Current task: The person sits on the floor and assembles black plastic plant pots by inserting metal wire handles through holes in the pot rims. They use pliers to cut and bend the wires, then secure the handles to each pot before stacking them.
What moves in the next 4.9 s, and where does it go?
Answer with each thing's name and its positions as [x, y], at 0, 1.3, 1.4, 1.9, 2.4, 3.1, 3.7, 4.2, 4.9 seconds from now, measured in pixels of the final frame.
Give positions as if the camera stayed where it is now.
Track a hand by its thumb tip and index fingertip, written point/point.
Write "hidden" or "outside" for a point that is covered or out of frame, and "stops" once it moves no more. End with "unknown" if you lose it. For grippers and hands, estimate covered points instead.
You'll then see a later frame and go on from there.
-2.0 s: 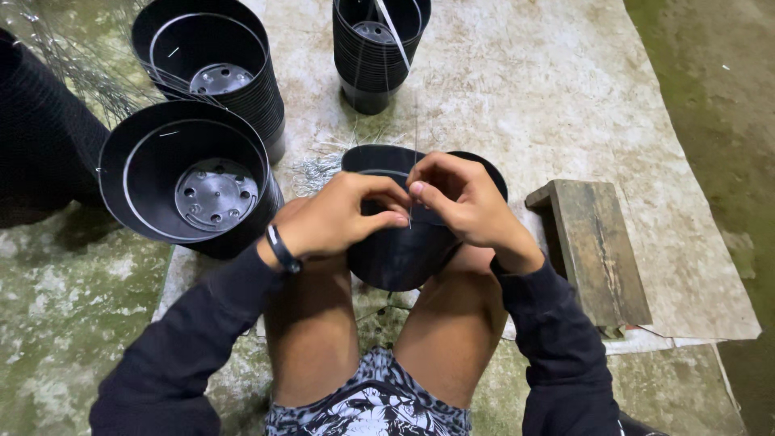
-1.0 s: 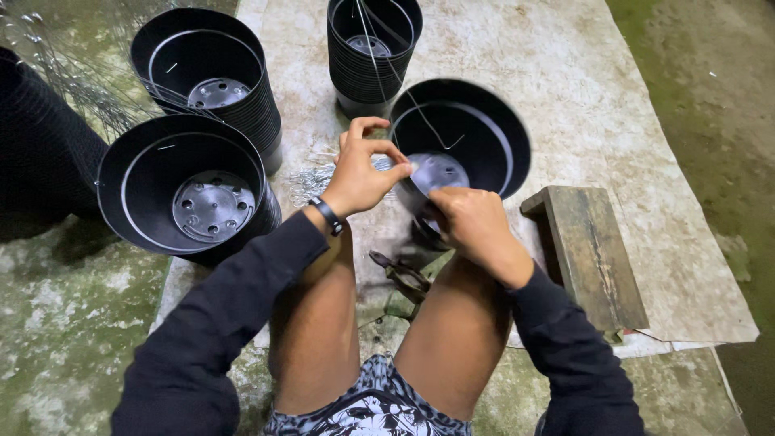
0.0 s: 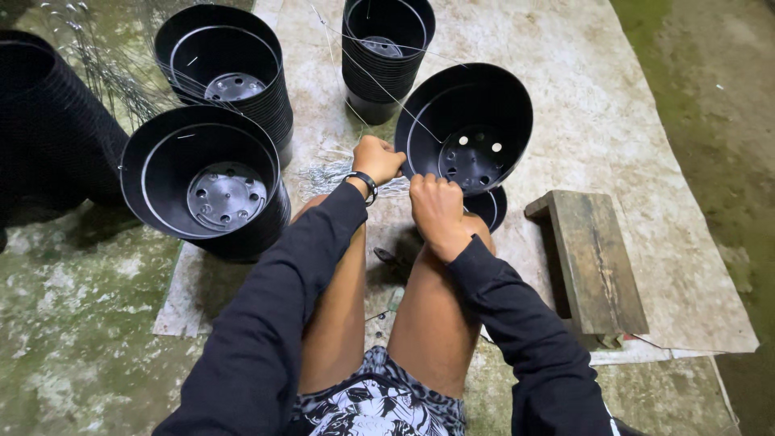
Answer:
large black plastic plant pot: [465, 130] [470, 210] [473, 220] [418, 211] [416, 229] [410, 227] [411, 229] [412, 225] [410, 220]
three-strand wire hanger: [369, 82] [476, 41] [512, 46] [512, 78] [495, 100] [507, 115] [511, 113] [507, 117] [504, 113]
left hand: [404, 152]/[398, 159] [401, 157]/[406, 151] [404, 166]/[405, 161] [428, 191]/[414, 178] [435, 232]/[429, 212] [427, 220]/[428, 216] stops
right hand: [423, 189]/[423, 193] [567, 177]/[559, 205] [565, 170]/[557, 194] [468, 178]/[467, 164] [433, 195]/[434, 198] [438, 202]/[438, 208] stops

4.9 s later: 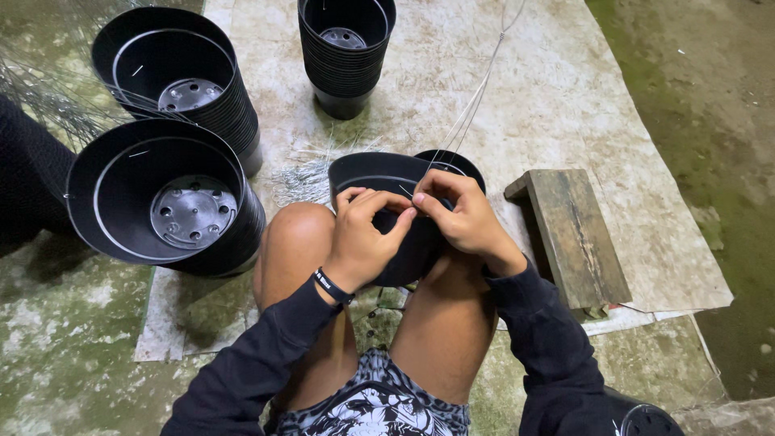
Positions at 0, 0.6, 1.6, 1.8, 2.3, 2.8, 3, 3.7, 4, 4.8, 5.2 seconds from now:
large black plastic plant pot: [390, 218] [391, 216] [389, 225] [389, 226] [391, 224] [433, 101] [440, 85] [435, 91] [432, 96] [382, 222] [395, 237]
three-strand wire hanger: [475, 99] [467, 96] [474, 101] [478, 99] [462, 99] [506, 22] [460, 15] [378, 67] [372, 59] [343, 180] [353, 96]
left hand: [411, 213]/[409, 209] [407, 221]/[406, 216] [402, 213]/[405, 201] [406, 219]/[416, 208] [411, 217]/[408, 209] [405, 110]/[397, 105] [397, 104]/[387, 101] [381, 120]/[377, 130] [372, 117]/[363, 123] [339, 144]/[345, 146] [348, 89]/[360, 96]
right hand: [415, 198]/[418, 202] [410, 197]/[416, 204] [415, 195]/[417, 197] [419, 196]/[421, 195] [436, 234]/[439, 222] [418, 146]/[428, 142] [413, 139]/[416, 137] [396, 152]/[400, 155] [381, 169]/[379, 162] [445, 267]/[436, 252] [416, 291]/[398, 267]

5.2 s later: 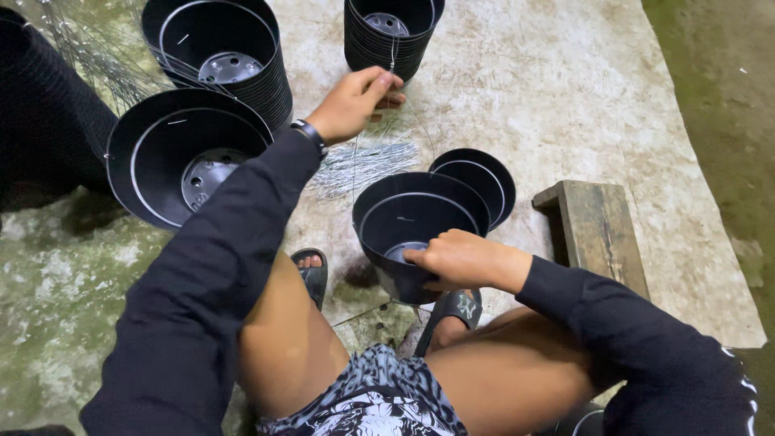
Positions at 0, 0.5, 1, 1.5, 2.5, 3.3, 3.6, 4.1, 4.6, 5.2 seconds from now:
large black plastic plant pot: [418, 233] [399, 228] [380, 201] [371, 182] outside [197, 34] [208, 36] stops
three-strand wire hanger: [390, 85] [393, 87] [360, 83] [364, 70] [192, 64] hidden hidden hidden hidden hidden
left hand: [386, 77]/[397, 86] [394, 47]/[397, 74] outside/[350, 20] outside/[362, 16] [430, 172]/[421, 163] [419, 169]/[409, 160] [405, 160]/[396, 149] [404, 161]/[396, 152] [400, 146]/[392, 147] [426, 125]/[431, 142]
right hand: [430, 289]/[415, 263] [386, 289]/[373, 267] [403, 274]/[381, 252] [397, 251]/[385, 242] [278, 70]/[258, 62] [259, 97]/[256, 70] [350, 217]/[349, 205] [376, 237]/[379, 232] [440, 126]/[456, 123] [441, 158]/[433, 147]

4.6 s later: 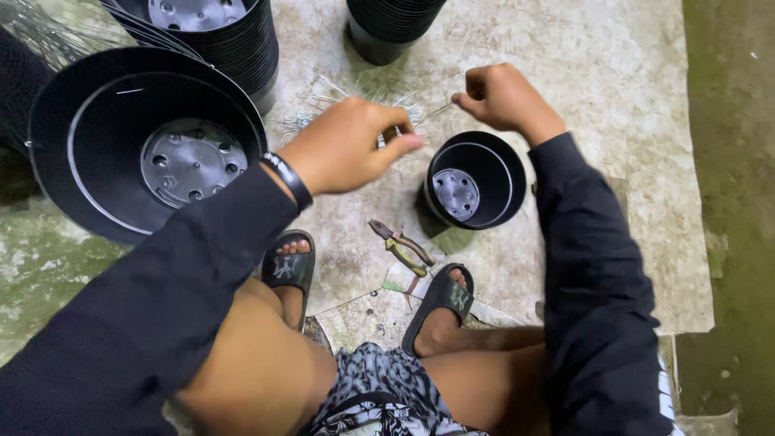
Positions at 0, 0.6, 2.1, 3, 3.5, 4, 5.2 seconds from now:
three-strand wire hanger: [430, 114] [437, 115] [415, 16] [405, 20] [403, 5] [420, 11] [410, 10]
left hand: [420, 143]/[407, 138] [443, 108]/[444, 125] [429, 63]/[439, 65] [423, 63]/[428, 77] [418, 19]/[425, 34] [453, 55]/[450, 63] [414, 3]/[415, 14]
right hand: [452, 102]/[470, 100] [461, 156]/[454, 141] [445, 117]/[442, 99] [434, 141]/[426, 115] [430, 132]/[430, 104] [475, 95]/[480, 77] [470, 108]/[476, 88]

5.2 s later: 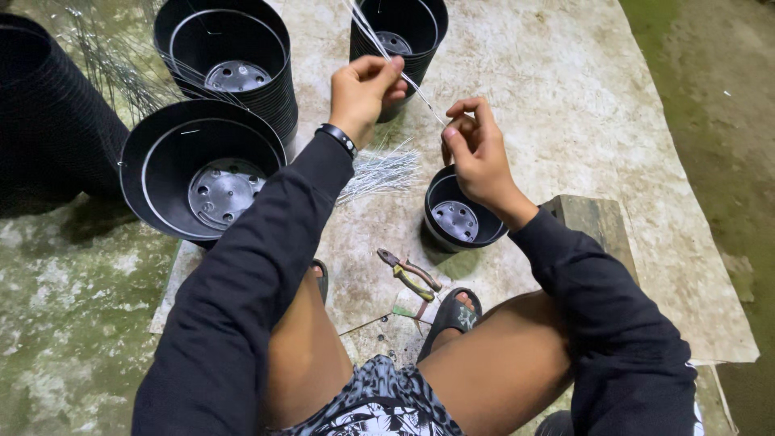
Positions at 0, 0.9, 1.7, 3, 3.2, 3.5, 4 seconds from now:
three-strand wire hanger: [394, 67] [390, 59] [391, 76] [398, 124] [397, 126] [386, 126] [388, 123]
left hand: [398, 63]/[400, 71] [400, 57]/[401, 69] [378, 35]/[383, 52] [345, 19]/[348, 33] [341, 18]/[345, 33] [337, 18]/[341, 32] [354, 25]/[355, 41]
right hand: [448, 133]/[451, 117] [431, 139]/[429, 120] [441, 150]/[442, 135] [464, 237]/[456, 222] [463, 236]/[454, 222] [447, 260]/[439, 238] [453, 267]/[438, 236]

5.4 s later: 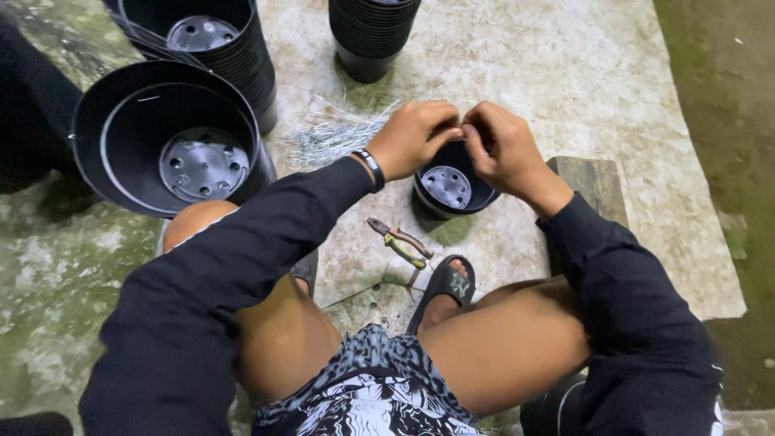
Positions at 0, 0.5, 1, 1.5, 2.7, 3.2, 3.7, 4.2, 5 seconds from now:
three-strand wire hanger: [436, 136] [419, 166] [364, 213] [336, 237] [300, 258] [300, 258] [299, 262] [307, 260] hidden
pliers with yellow-green handles: [400, 241] [400, 241] [392, 239] [388, 241] [366, 240] stops
left hand: [459, 134]/[451, 127] [454, 151]/[450, 153] [390, 199]/[387, 199] [365, 215]/[366, 216] [355, 221]/[354, 224] [354, 220]/[353, 223] [355, 220]/[354, 223] [356, 219]/[356, 221] [349, 219]/[351, 222]
right hand: [466, 129]/[469, 127] [460, 147]/[462, 147] [392, 248]/[398, 230] [382, 248]/[395, 232] [362, 250]/[357, 247] [358, 248]/[358, 238] [354, 254]/[359, 248] [361, 248]/[368, 236] [360, 247]/[368, 233]

